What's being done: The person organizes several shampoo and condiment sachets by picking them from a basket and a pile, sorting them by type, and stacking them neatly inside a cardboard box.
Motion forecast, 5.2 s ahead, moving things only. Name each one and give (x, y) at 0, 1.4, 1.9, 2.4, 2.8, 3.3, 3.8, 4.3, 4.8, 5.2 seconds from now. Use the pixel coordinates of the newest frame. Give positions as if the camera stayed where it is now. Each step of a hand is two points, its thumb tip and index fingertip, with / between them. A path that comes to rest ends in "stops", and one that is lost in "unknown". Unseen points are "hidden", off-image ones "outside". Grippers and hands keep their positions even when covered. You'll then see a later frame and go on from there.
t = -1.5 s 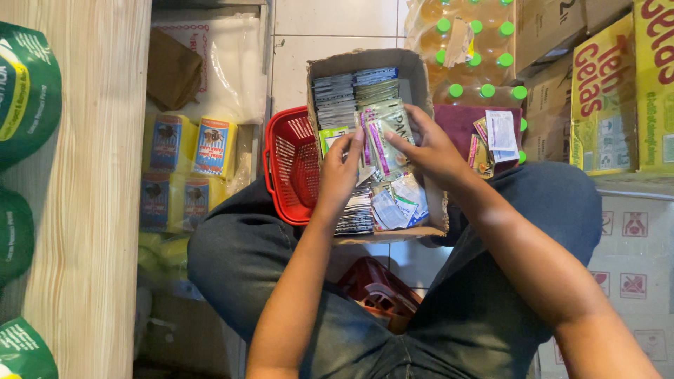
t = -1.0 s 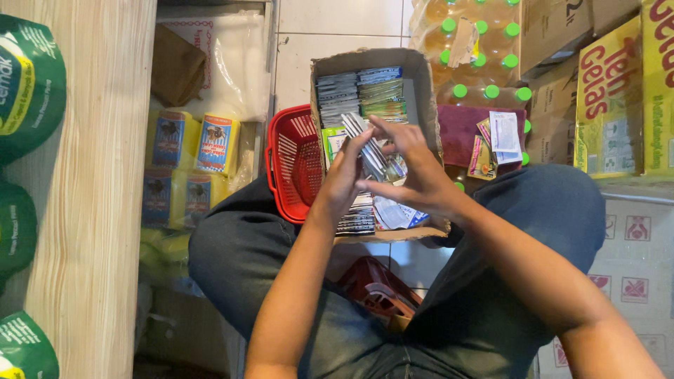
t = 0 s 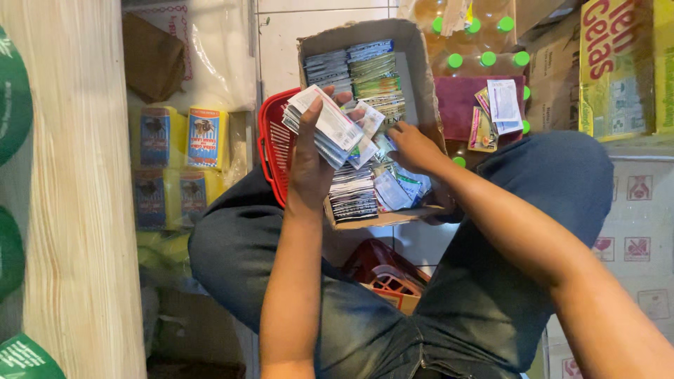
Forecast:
stack of gold and white Pantene sachets: (324, 126) (334, 128) (328, 127) (339, 135) (341, 134) (340, 129) (345, 126) (318, 124) (325, 128) (347, 130)
gold Pantene sachet: (381, 151) (385, 143) (397, 114) (386, 94) (371, 92) (401, 92) (341, 111) hidden hidden hidden
gold Pantene sachet: hidden hidden (394, 141) (394, 141) (394, 141) (394, 141) (389, 140) (386, 139) (388, 114) (354, 125)
left hand: (313, 105)/(331, 89) (328, 104)/(338, 92) (324, 103)/(334, 90) (333, 107)/(353, 101) (322, 107)/(349, 95) (336, 113)/(343, 93) (325, 112)/(355, 99) (322, 116)/(300, 74) (316, 107)/(310, 86) (356, 117)/(344, 91)
right hand: (389, 156)/(390, 138) (394, 141)/(372, 120) (407, 119)/(401, 92) (411, 87)/(400, 84) (400, 96)/(396, 84) (414, 103)/(410, 58) (371, 140)/(356, 121) (391, 142)/(408, 122) (396, 107)/(406, 103) (361, 137)/(356, 124)

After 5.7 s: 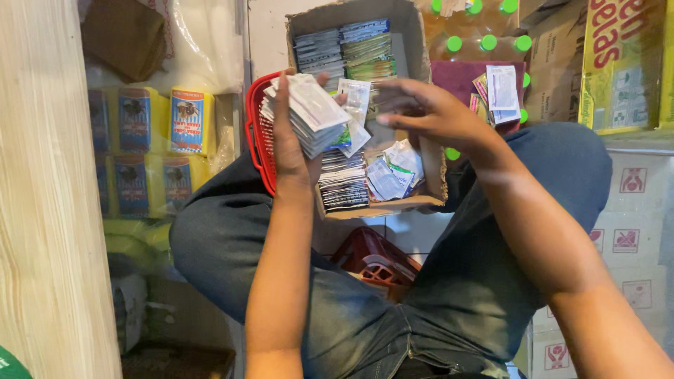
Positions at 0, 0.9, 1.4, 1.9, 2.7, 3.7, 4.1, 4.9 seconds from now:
stack of gold and white Pantene sachets: (309, 114) (336, 120) (314, 114) (264, 117) (230, 103) (223, 94) (229, 97) (231, 94)
gold Pantene sachet: hidden (410, 102) (325, 114) (271, 106) (237, 94) (230, 86) (235, 89) (237, 85)
left hand: (280, 85)/(295, 70) (350, 103)/(332, 81) (297, 87)/(308, 70) (227, 94)/(238, 72) (180, 77)/(194, 41) (182, 70)/(188, 45) (186, 72)/(193, 47) (191, 71)/(197, 46)
right hand: (390, 125)/(383, 91) (415, 83)/(425, 78) (377, 109)/(380, 108) (389, 162)/(382, 147) (358, 47)/(363, 9) (347, 69)/(325, 57) (344, 70)/(323, 55) (317, 112)/(318, 68)

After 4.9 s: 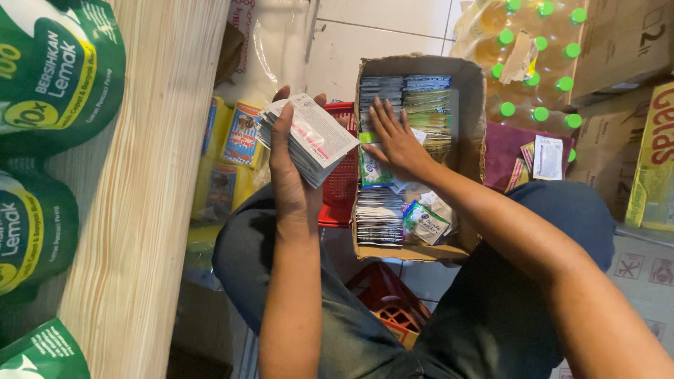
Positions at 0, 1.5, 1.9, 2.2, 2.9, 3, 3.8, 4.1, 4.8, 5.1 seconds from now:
stack of gold and white Pantene sachets: (312, 139) (450, 190) (452, 172) (430, 179) stops
black Pantene twin sachet with white back: (413, 142) (413, 142) (413, 142) (413, 142) (413, 142) (413, 142) (413, 142) (413, 142) (405, 159) (395, 148)
left hand: (285, 115)/(288, 86) (419, 169)/(408, 138) (371, 137)/(379, 130) (372, 135)/(389, 132) (386, 137)/(410, 142) (387, 137)/(411, 144) (389, 137)/(414, 145) (390, 139)/(413, 147) (335, 124)/(370, 120) (335, 126)/(369, 123)
right hand: (364, 148)/(373, 108) (419, 192)/(427, 161) (439, 179)/(450, 155) (427, 189)/(426, 165) (424, 180)/(423, 137) (424, 180)/(426, 137) (420, 191)/(443, 136) (418, 192)/(428, 138) (401, 171)/(416, 132) (374, 160)/(403, 132)

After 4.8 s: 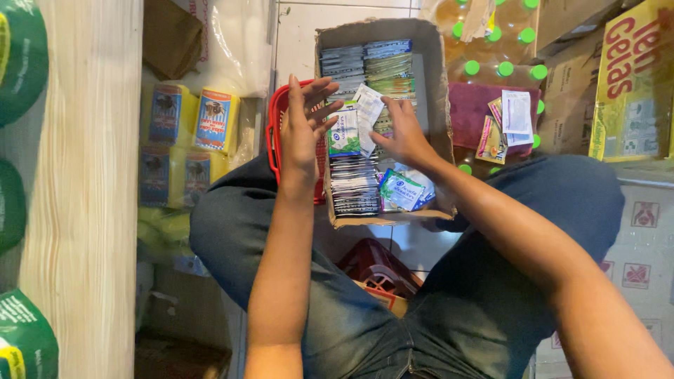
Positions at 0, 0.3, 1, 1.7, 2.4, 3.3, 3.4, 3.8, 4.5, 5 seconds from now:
black Pantene twin sachet with white back: (368, 117) (353, 109) (358, 112) (392, 106) (361, 116) (363, 82) (356, 83) (338, 106) hidden hidden
blue-green Head & Shoulders sachet: (343, 134) (340, 136) (343, 129) (350, 111) (318, 112) (362, 171) (363, 171) (359, 179) stops
green and white Pantene sachet: (345, 106) hidden hidden hidden (329, 80) hidden hidden hidden hidden hidden
left hand: (290, 84)/(327, 82) (291, 88)/(327, 86) (353, 104)/(370, 102) (367, 114)/(379, 101) (328, 95)/(339, 88) (355, 160)/(351, 131) (358, 162)/(351, 134) (364, 174)/(354, 150) (359, 171)/(348, 146) (332, 119)/(334, 100)
right hand: (374, 139)/(383, 98) (346, 131)/(371, 101) (363, 150)/(367, 104) (411, 83)/(413, 68) (374, 116)/(371, 116) (372, 85)/(369, 82) (363, 87)/(361, 81) (365, 123)/(353, 107) (348, 145)/(341, 115) (350, 148)/(337, 123)

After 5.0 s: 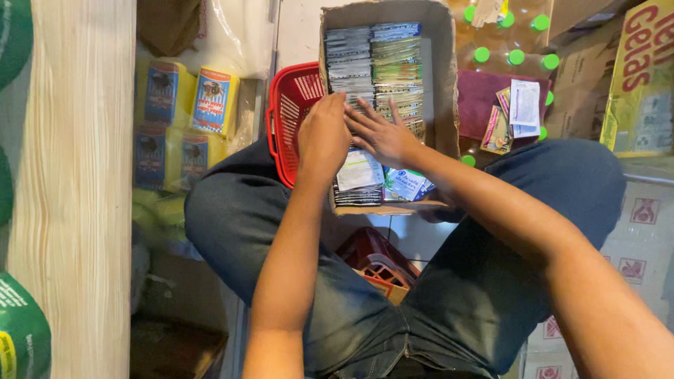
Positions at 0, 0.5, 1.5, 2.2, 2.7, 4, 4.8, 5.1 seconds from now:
blue-green Head & Shoulders sachet: (359, 171) (358, 180) (364, 111) (417, 79) (437, 81) (374, 97) (397, 91) (395, 89)
green and white Pantene sachet: hidden hidden hidden (368, 101) (379, 114) (374, 114) (382, 114) (386, 120)
blue-green Head & Shoulders sachet: (404, 183) (404, 183) (404, 183) (404, 183) (404, 183) (396, 182) (409, 86) (398, 91)
left hand: (340, 109)/(343, 89) (353, 96)/(364, 88) (367, 104)/(383, 105) (356, 95)/(368, 91) (374, 120)/(358, 90) (352, 89)/(364, 85) (362, 95)/(374, 83) (377, 96)/(377, 88)
right hand: (356, 140)/(344, 113) (365, 175)/(367, 140) (379, 128)/(385, 115) (429, 73)/(426, 61) (423, 84)/(422, 44) (411, 168)/(405, 159) (427, 91)/(426, 74) (407, 104)/(407, 86)

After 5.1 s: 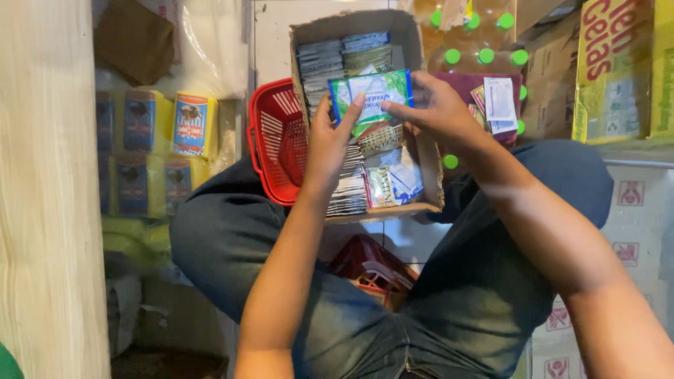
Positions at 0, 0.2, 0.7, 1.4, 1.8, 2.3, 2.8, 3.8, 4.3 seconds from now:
blue-green Head & Shoulders sachet: (366, 97) (346, 93) (360, 93) (375, 127) (377, 121) (376, 124) (380, 106) (345, 126) (364, 117)
green and white Pantene sachet: (369, 125) (370, 112) (374, 72) (352, 91) (362, 91) hidden hidden hidden hidden
blue-green Head & Shoulders sachet: (376, 97) (358, 104) (375, 113) (378, 129) (380, 123) (384, 123) (383, 107) (349, 126) (367, 118)
left hand: (357, 102)/(357, 94) (340, 102)/(340, 93) (340, 95)/(354, 78) (352, 104)/(346, 81) (347, 105)/(363, 92) (344, 105)/(373, 107) (357, 103)/(375, 104) (353, 110)/(360, 111) (379, 117)/(367, 117)
right hand: (387, 109)/(386, 90) (395, 97)/(393, 110) (381, 117)/(387, 82) (387, 129)/(385, 92) (384, 111)/(388, 103) (389, 129)/(378, 95) (377, 118)/(386, 101) (392, 124)/(385, 79) (393, 133)/(387, 119)

